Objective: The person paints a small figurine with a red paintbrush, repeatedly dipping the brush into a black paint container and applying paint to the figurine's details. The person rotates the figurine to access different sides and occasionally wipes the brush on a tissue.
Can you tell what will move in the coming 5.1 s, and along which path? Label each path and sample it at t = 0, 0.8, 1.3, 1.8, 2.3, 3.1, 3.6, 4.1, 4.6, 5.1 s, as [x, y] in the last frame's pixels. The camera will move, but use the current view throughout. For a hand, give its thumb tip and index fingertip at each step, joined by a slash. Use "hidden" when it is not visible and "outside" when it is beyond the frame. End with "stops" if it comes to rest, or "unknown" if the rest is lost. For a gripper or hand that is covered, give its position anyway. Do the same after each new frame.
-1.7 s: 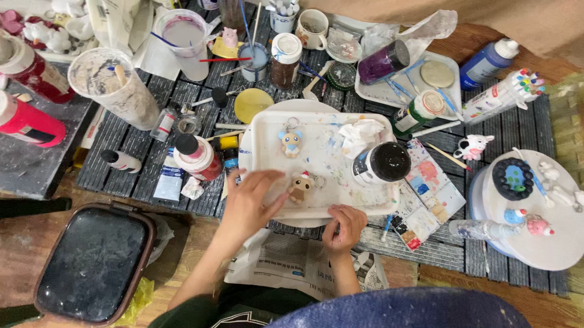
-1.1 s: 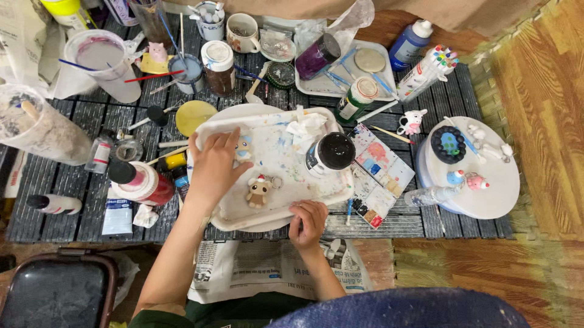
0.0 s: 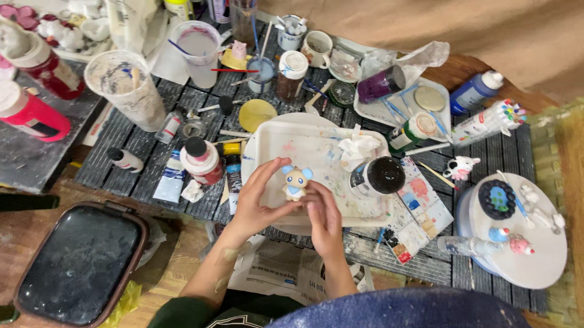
blue-eared mouse figurine keychain: [295, 183] [321, 160] [302, 163] stops
small pink paint bottle with black cap: [197, 149] [197, 149] [197, 149] [197, 149] [197, 149] [197, 149] [193, 148] [177, 135] [200, 124] [214, 117]
left hand: [297, 204]/[280, 157] [292, 205]/[288, 167] [294, 213]/[291, 176] [307, 210]/[295, 179] [276, 197]/[273, 176] [211, 184]/[205, 173] [214, 172]/[176, 145] [208, 170]/[159, 129] [219, 80]/[217, 65] [225, 85]/[225, 76]
right hand: [311, 204]/[309, 185] [327, 172]/[326, 168] [313, 169]/[314, 162] [333, 227]/[336, 218] [335, 226]/[336, 223] [345, 218]/[344, 220] [343, 213]/[343, 216] [345, 211]/[346, 213] [343, 213]/[344, 214] [342, 215]/[343, 216]

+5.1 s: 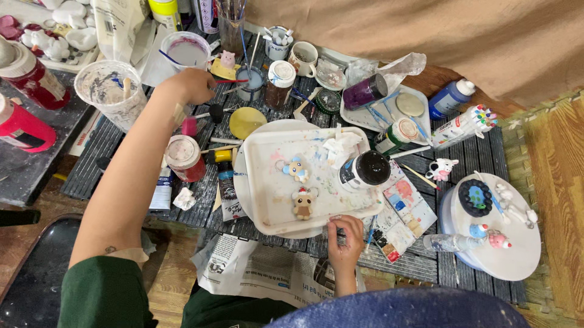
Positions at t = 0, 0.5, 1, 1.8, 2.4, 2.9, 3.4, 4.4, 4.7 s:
red paintbrush: [228, 81] [228, 75] [217, 78] [346, 204] [422, 292] [419, 291] [420, 292] [338, 195] [365, 230]
left hand: [215, 96]/[215, 87] [214, 65]/[211, 67] [194, 58]/[181, 63] [325, 257]/[337, 247] [301, 246]/[313, 236] [305, 241]/[317, 234] [305, 240]/[318, 233] [321, 161]/[329, 152] [323, 162]/[329, 150]
right hand: [331, 223]/[333, 224] [330, 223]/[331, 226] [331, 224]/[332, 225] [337, 215]/[339, 211] [435, 293]/[432, 293] [436, 290]/[430, 287] [438, 293]/[431, 289] [347, 188]/[348, 188] [364, 201]/[358, 195]

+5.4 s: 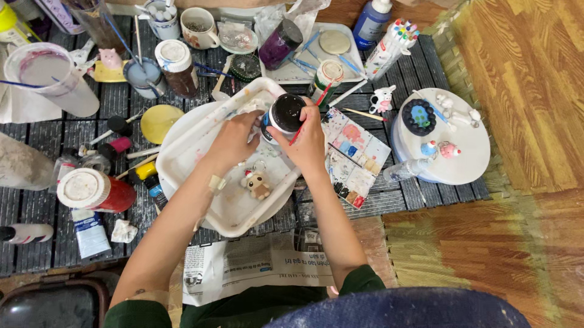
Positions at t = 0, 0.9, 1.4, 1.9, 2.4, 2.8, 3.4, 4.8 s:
red paintbrush: [311, 112] [310, 108] [309, 116] [307, 108] [311, 119] [316, 145] [331, 132] [353, 128]
jar of white paint with dark label: [277, 125] [282, 125] [284, 143] [283, 131] [285, 131] [291, 120] [306, 135] [306, 135]
black jar lid: [289, 112] [289, 116] [293, 131] [289, 122] [291, 124] [302, 127] [283, 150] [249, 119]
crumpled white tissue: [253, 110] [270, 112] stops
left hand: [262, 139]/[266, 114] [288, 137]/[283, 106] [291, 162]/[294, 116] [290, 158]/[291, 122] [287, 152]/[292, 123] [290, 149]/[290, 100] [284, 174]/[282, 122] [266, 142]/[245, 94]
right hand: [269, 130]/[302, 115] [270, 117]/[298, 109] [279, 141]/[303, 119] [271, 138]/[298, 114] [267, 141]/[299, 102] [286, 138]/[315, 133] [342, 164]/[326, 147] [355, 125]/[351, 127]

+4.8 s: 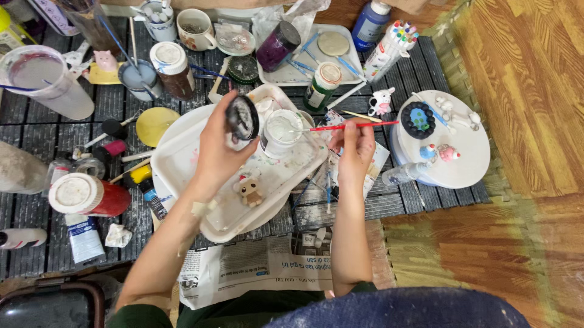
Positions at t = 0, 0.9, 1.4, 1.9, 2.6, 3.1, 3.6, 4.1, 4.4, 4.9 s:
red paintbrush: [349, 126] [392, 208] [384, 211] [397, 212] [353, 154] [309, 133] [385, 169] [393, 208] [391, 208] [402, 210]
black jar lid: [243, 118] [298, 139] [290, 138] [290, 138] [273, 112] [272, 111] [289, 119] [292, 113] [290, 115] [280, 105]
left hand: [261, 141]/[239, 93] [306, 163]/[306, 118] [239, 173]/[224, 126] [233, 201]/[223, 167] [271, 114]/[272, 91] [269, 115]/[268, 90] [293, 135]/[285, 95] [296, 133]/[287, 93] [295, 134]/[285, 94] [286, 124]/[262, 80]
right hand: [351, 123]/[347, 125] [394, 205]/[393, 206] [383, 208]/[385, 205] [394, 206]/[393, 202] [345, 148]/[346, 147] [300, 139]/[306, 137] [395, 167]/[389, 168] [398, 207]/[397, 207] [391, 207]/[394, 205] [399, 207]/[400, 206]

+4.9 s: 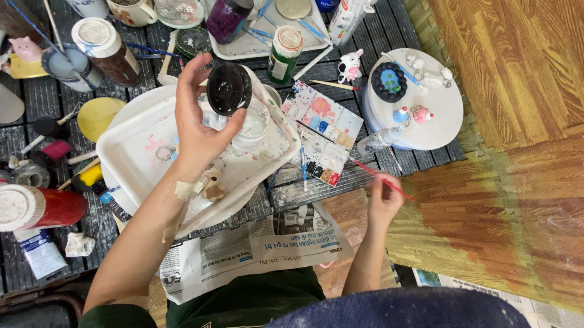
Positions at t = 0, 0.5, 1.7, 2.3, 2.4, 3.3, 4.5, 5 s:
red paintbrush: [380, 179] [268, 115] [269, 106] [282, 100] [303, 97] [338, 119] [314, 101] [319, 106]
black jar lid: [229, 88] [220, 92] [224, 96] [221, 99] [220, 98] [228, 101] [229, 107] [228, 107]
left hand: [242, 110]/[202, 62] [220, 105]/[202, 66] [233, 112]/[216, 75] [228, 113]/[211, 76] [227, 112]/[210, 76] [231, 115]/[220, 78] [237, 122]/[222, 84] [235, 124]/[224, 87]
right hand: [377, 177]/[377, 175] [261, 121]/[267, 115] [259, 113]/[269, 110] [274, 104]/[277, 101] [295, 99]/[296, 97] [343, 116]/[337, 120] [314, 100]/[312, 98] [319, 106]/[318, 104]

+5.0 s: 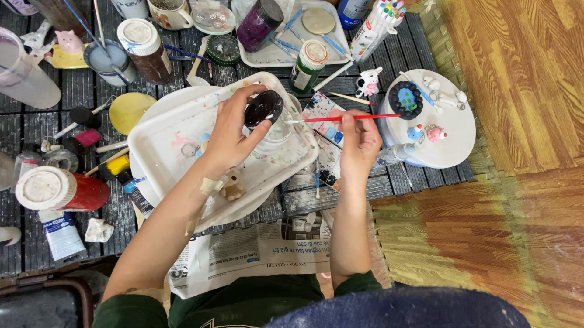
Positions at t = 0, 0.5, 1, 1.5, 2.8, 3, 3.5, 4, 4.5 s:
red paintbrush: [347, 118] [298, 122] [302, 123] [341, 131] [376, 196] [372, 199] [371, 198] [372, 199] [376, 202]
black jar lid: [264, 109] [262, 108] [260, 108] [262, 111] [274, 119] stops
left hand: [267, 125]/[262, 91] [265, 123]/[259, 88] [264, 122]/[256, 88] [268, 126]/[260, 89] [286, 139]/[285, 111] [283, 143]/[283, 113] [286, 142]/[282, 113] [283, 139]/[278, 106] [284, 141]/[275, 106]
right hand: [347, 117]/[346, 115] [291, 124]/[293, 121] [294, 125]/[294, 120] [340, 131]/[343, 126] [378, 198]/[380, 197] [373, 201]/[375, 198] [379, 203]/[375, 200] [378, 205]/[378, 202] [379, 207]/[376, 206]

